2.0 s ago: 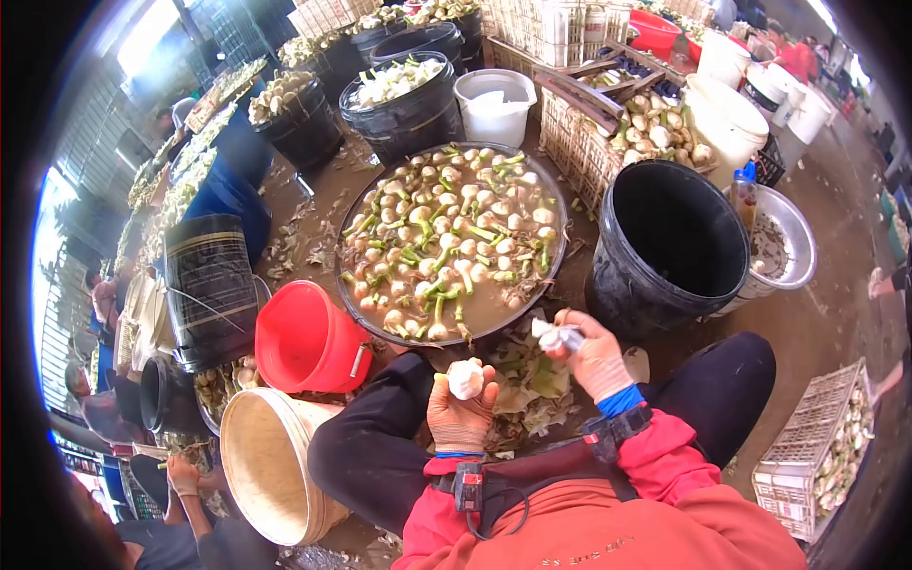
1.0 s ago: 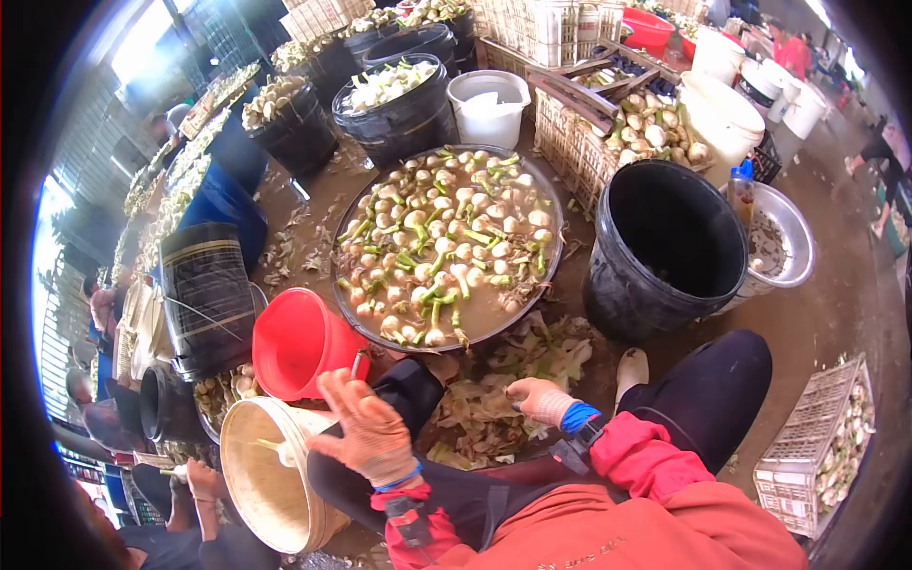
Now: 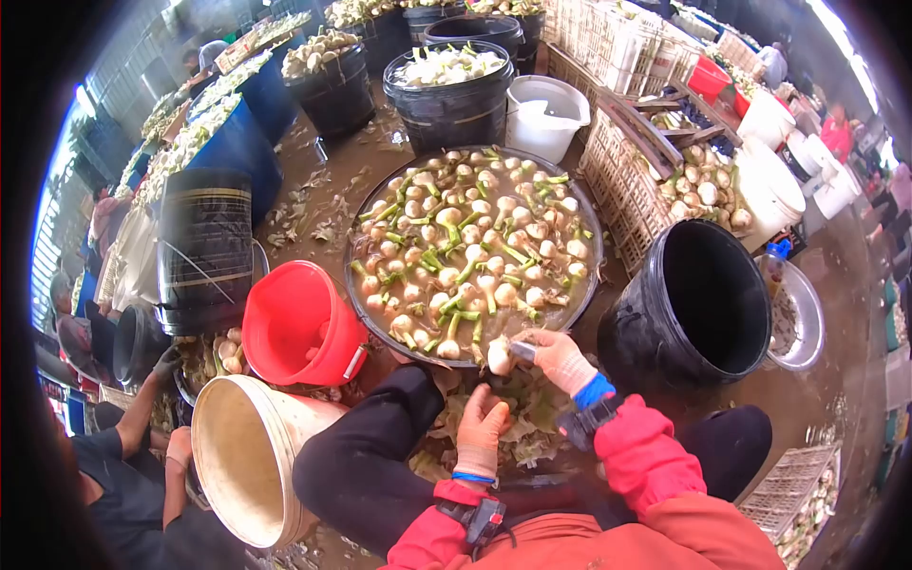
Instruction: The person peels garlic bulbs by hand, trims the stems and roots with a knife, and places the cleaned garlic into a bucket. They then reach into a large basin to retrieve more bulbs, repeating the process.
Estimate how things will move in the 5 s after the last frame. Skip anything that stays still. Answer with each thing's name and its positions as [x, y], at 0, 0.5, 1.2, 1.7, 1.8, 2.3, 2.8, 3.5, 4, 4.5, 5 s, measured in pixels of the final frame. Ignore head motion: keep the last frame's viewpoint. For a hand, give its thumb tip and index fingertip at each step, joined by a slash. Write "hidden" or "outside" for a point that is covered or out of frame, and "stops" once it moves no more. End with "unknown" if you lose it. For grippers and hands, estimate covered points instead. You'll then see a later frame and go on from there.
small metal knife: [523, 351] [538, 392] [535, 426] [540, 424] [534, 429] [533, 424] [509, 445] [570, 395] [538, 429] [517, 441] [566, 403]
garlic bulb with green stem: [500, 355] [487, 427] [511, 432] [504, 430] [509, 433] [499, 426] [493, 430] [505, 438] [488, 435] [490, 442] [479, 437]
left hand: [502, 406]/[485, 387] [468, 412]/[492, 410] [533, 441]/[508, 411] [468, 413]/[517, 417] [475, 414]/[521, 418] [470, 411]/[509, 420] [491, 420]/[494, 411] [498, 419]/[502, 412] [447, 413]/[488, 408] [463, 412]/[490, 419] [454, 410]/[496, 414]
right hand: [516, 352]/[510, 344] [557, 413]/[554, 401] [532, 431]/[527, 395] [539, 431]/[527, 407] [534, 430]/[522, 408] [533, 429]/[525, 405] [512, 446]/[499, 431] [568, 392]/[568, 382] [530, 440]/[523, 397] [514, 451]/[510, 431] [559, 409]/[560, 388]

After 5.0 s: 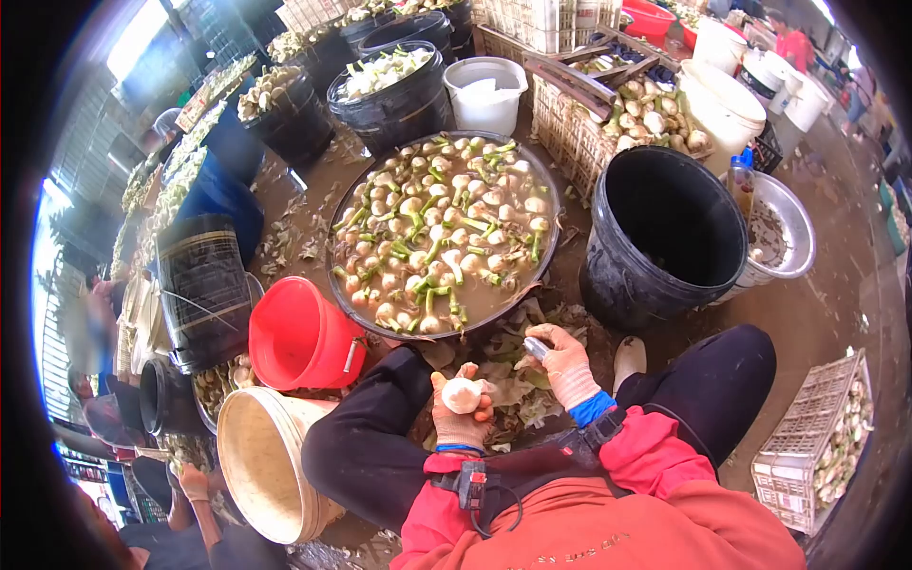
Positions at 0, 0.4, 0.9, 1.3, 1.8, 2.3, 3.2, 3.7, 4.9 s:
small metal knife: [537, 348] [494, 390] [517, 388] [482, 351] [477, 344] [471, 336] [495, 399] [481, 389] hidden
garlic bulb with green stem: [460, 395] [455, 387] [370, 377] [247, 446] hidden hidden hidden hidden hidden
garlic bulb with green stem: hidden hidden hidden hidden hidden [472, 353] [466, 416] [469, 406] [522, 380]
left hand: [432, 373]/[472, 370] [416, 383]/[450, 377] [342, 398]/[371, 366] [291, 393]/[315, 356] [440, 355]/[457, 352] [470, 368]/[452, 342] [482, 433]/[457, 393] [433, 411]/[461, 389] [519, 367]/[527, 355]
right hand: [531, 354]/[528, 334] [489, 392]/[484, 392] [518, 386]/[505, 365] [477, 348]/[472, 330] [420, 317]/[429, 311] [481, 339]/[479, 325] [486, 400]/[475, 377] [477, 395]/[463, 375] [505, 346]/[497, 332]

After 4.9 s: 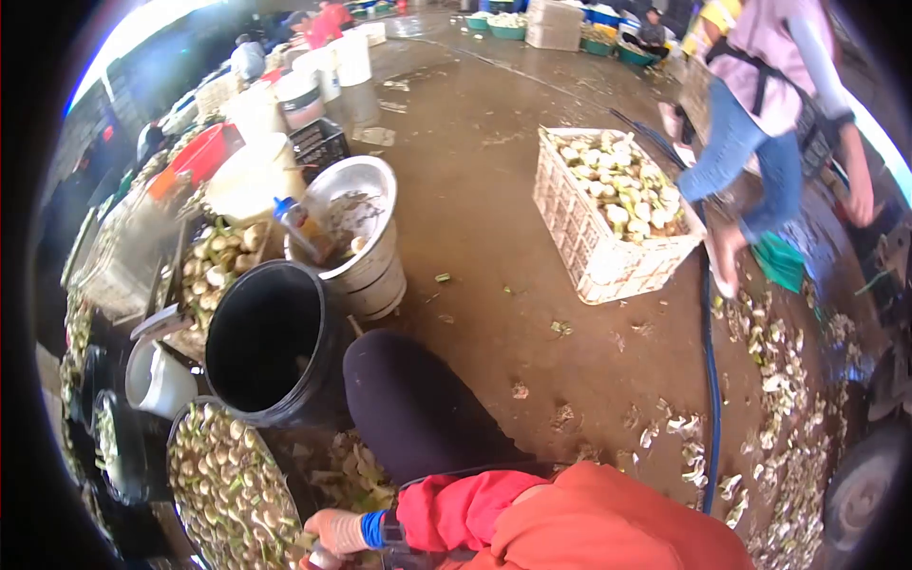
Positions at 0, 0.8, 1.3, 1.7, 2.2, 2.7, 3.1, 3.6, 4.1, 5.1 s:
garlic bulb with green stem: [325, 557] [322, 569] outside hidden hidden hidden hidden hidden hidden hidden
left hand: [308, 557]/[309, 541] outside outside unknown
right hand: [310, 542]/[299, 540] [311, 553]/[295, 545] [322, 542]/[315, 540] [318, 548]/[306, 537] [287, 497]/[285, 489] [312, 566]/[305, 568] [322, 560]/[312, 560] outside/[310, 568] outside/[303, 569] [302, 556]/[296, 553]

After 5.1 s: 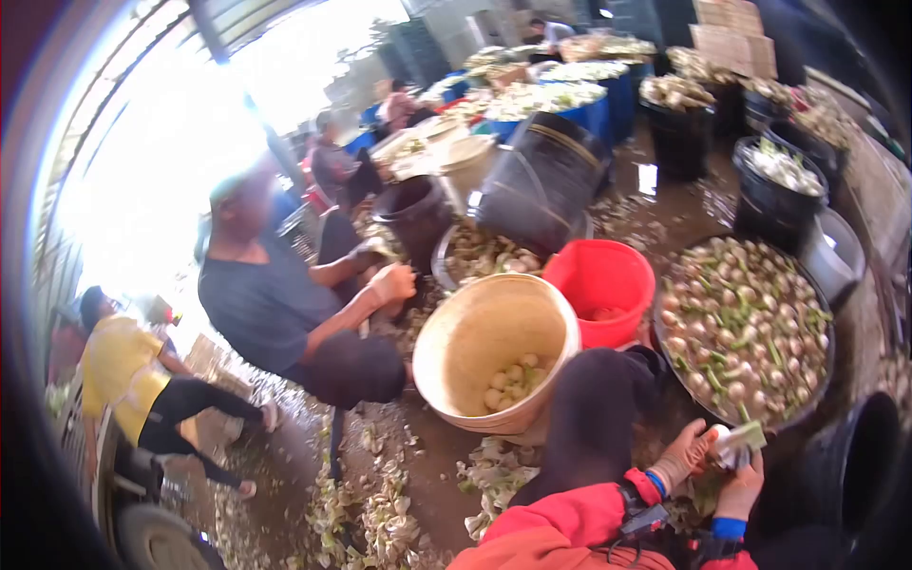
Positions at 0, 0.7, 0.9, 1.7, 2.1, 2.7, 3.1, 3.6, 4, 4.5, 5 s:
small metal knife: hidden [749, 470] [754, 469] [775, 463] [720, 470] [727, 465] [732, 461] [737, 456] hidden hidden hidden
garlic bulb with green stem: [720, 442] [708, 463] [695, 446] [702, 437] [709, 449] [542, 322] hidden hidden hidden hidden hidden
garlic bulb with green stem: hidden hidden hidden hidden hidden hidden [731, 399] [713, 443] [710, 446] [711, 448] [715, 439]
left hand: [709, 427]/[709, 431] [715, 434]/[720, 446] [695, 417]/[705, 426] [695, 412]/[711, 429] [721, 451]/[721, 440] [685, 369]/[715, 377] [721, 433]/[710, 413] [719, 457]/[720, 423] [709, 461]/[706, 436] [718, 463]/[720, 432] [714, 436]/[709, 422]
right hand: [744, 448]/[743, 435] [751, 470]/[756, 462] [753, 471]/[757, 469] [785, 459]/[793, 448] [720, 472]/[729, 456] [744, 406]/[753, 393] [737, 409]/[741, 398] [731, 452]/[744, 431] [717, 456]/[722, 442] [721, 455]/[726, 438] [731, 446]/[743, 431]

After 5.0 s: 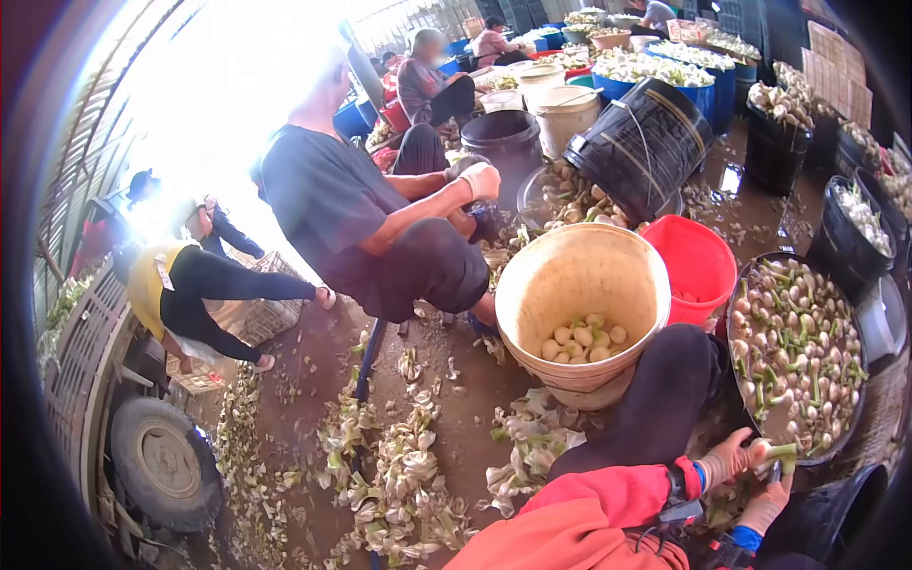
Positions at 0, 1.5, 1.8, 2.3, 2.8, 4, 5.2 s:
small metal knife: hidden [779, 482] [771, 484] [739, 464] hidden [738, 478] hidden
garlic bulb with green stem: [760, 450] [735, 455] [733, 443] [737, 446] [754, 457] [749, 449] hidden
left hand: [763, 446]/[755, 433] [749, 427]/[747, 434] [741, 410]/[740, 419] [746, 436]/[739, 436] [761, 431]/[765, 433] [755, 423]/[759, 436] [761, 456]/[755, 457]
right hand: [769, 463]/[781, 452] [784, 475]/[788, 462] [773, 479]/[786, 465] [733, 472]/[755, 449] [723, 501]/[726, 485] [740, 478]/[744, 470] [779, 413]/[778, 407]

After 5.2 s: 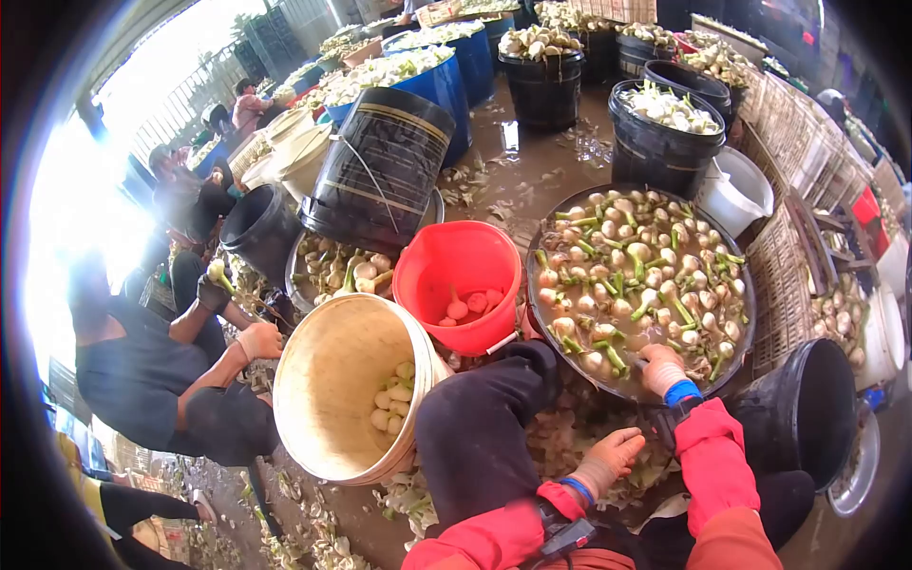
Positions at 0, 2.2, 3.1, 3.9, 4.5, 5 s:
garlic bulb with green stem: hidden hidden [651, 457] [621, 459] [629, 460] [649, 469]

